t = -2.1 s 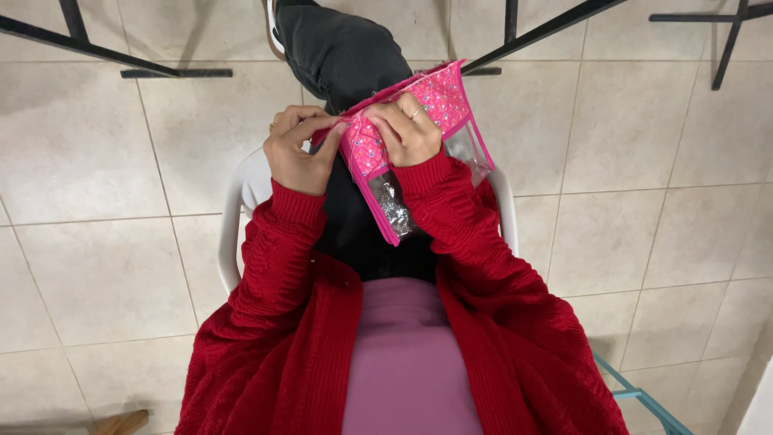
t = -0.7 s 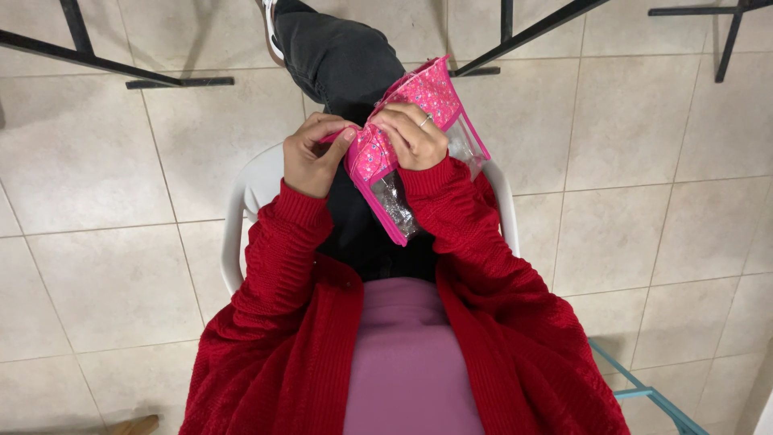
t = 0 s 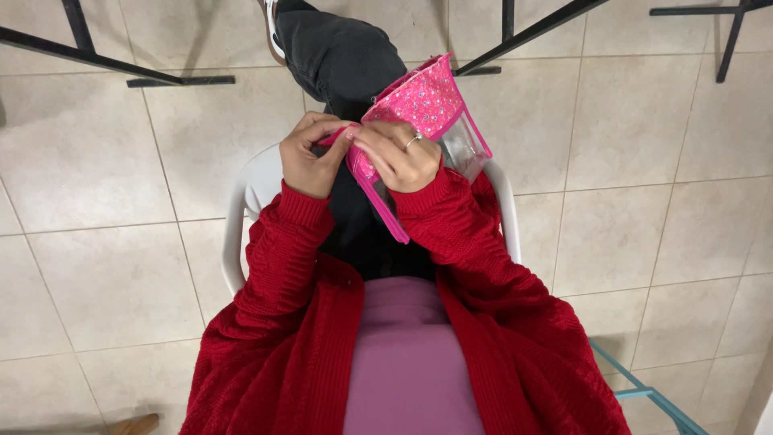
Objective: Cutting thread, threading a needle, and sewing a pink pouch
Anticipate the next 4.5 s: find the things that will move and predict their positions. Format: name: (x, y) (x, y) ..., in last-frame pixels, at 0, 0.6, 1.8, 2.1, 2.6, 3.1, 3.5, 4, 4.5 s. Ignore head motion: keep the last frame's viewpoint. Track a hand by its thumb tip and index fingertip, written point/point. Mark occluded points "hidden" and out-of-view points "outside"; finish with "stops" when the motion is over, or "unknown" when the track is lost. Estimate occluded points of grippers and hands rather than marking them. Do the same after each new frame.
pink floral pouch with clear panel: (423, 139) (413, 143) (417, 139) (417, 138) (416, 138) (415, 141) (409, 141) (404, 151) (410, 179)
sewing needle with thread: hidden hidden (350, 139) (350, 140) (349, 139) (349, 143) (351, 143) (349, 57) (348, 87)
left hand: (353, 131)/(352, 124) (335, 122)/(335, 119) (340, 129)/(335, 128) (338, 130)/(332, 133) (338, 129)/(333, 136) (344, 134)/(345, 145) (339, 140)/(342, 142) (343, 139)/(337, 135) (355, 150)/(353, 144)
right hand: (363, 138)/(356, 132) (547, 266)/(553, 267) (360, 147)/(358, 136) (362, 147)/(359, 137) (359, 145)/(356, 136) (355, 143)/(355, 136) (352, 141)/(355, 131) (365, 33)/(361, 40) (494, 21)/outside

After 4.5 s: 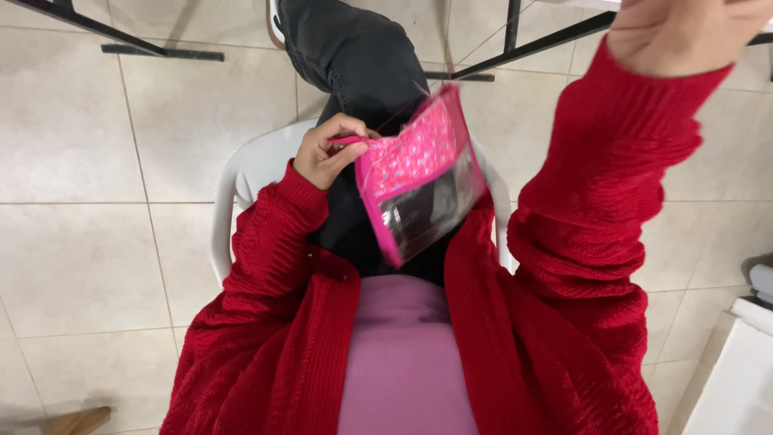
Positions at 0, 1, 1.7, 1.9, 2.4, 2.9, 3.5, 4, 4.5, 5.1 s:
sewing needle with thread: (379, 79) (363, 118) hidden hidden hidden (334, 373) (355, 146) (356, 147) (357, 145) (364, 137)
left hand: (367, 144)/(365, 138) (360, 130)/(357, 126) (361, 136)/(358, 129) (359, 135)/(356, 128) (352, 127)/(349, 123) (351, 124)/(348, 119) (351, 123)/(347, 116) (351, 123)/(349, 118) (351, 124)/(350, 120) (358, 137)/(359, 130)
right hand: (525, 30)/outside (369, 96)/(362, 107) (369, 106)/(357, 117) (367, 119)/(357, 119) (333, 256)/(333, 257) (325, 345)/(325, 347) (362, 153)/(360, 153) (364, 154)/(361, 155) (366, 152)/(363, 153) (372, 146)/(367, 151)

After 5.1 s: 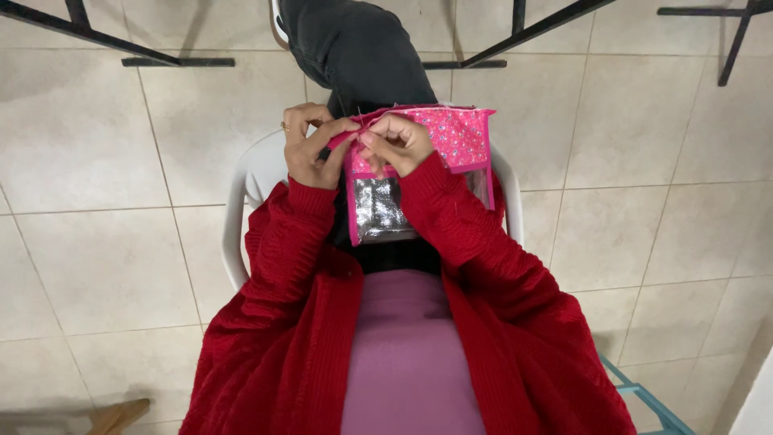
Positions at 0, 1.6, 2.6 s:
left hand: (353, 133)/(354, 126) (350, 127)/(344, 126) (367, 116)/(377, 105)
right hand: (368, 140)/(364, 146) outside unknown

